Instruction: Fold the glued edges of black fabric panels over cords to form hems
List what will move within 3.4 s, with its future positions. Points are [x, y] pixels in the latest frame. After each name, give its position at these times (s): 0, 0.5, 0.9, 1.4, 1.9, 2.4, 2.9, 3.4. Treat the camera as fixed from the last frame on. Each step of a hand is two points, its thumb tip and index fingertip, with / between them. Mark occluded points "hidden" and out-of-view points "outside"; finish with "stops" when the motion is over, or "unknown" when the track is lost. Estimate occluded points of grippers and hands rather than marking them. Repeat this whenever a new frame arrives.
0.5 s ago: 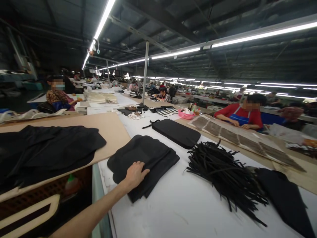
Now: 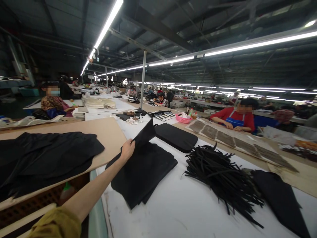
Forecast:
black rounded fabric panel: [136, 145] outside outside outside outside outside outside outside
left hand: [138, 142]/[138, 143] outside [180, 234]/[177, 213] outside outside outside outside [184, 224]/[181, 235]

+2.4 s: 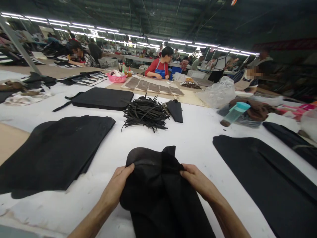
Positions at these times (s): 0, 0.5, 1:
left hand: [134, 163]/[135, 171] [133, 162]/[137, 169] [122, 160]/[123, 167]
right hand: [181, 174]/[174, 174] [186, 158]/[187, 170] [212, 170]/[214, 183]

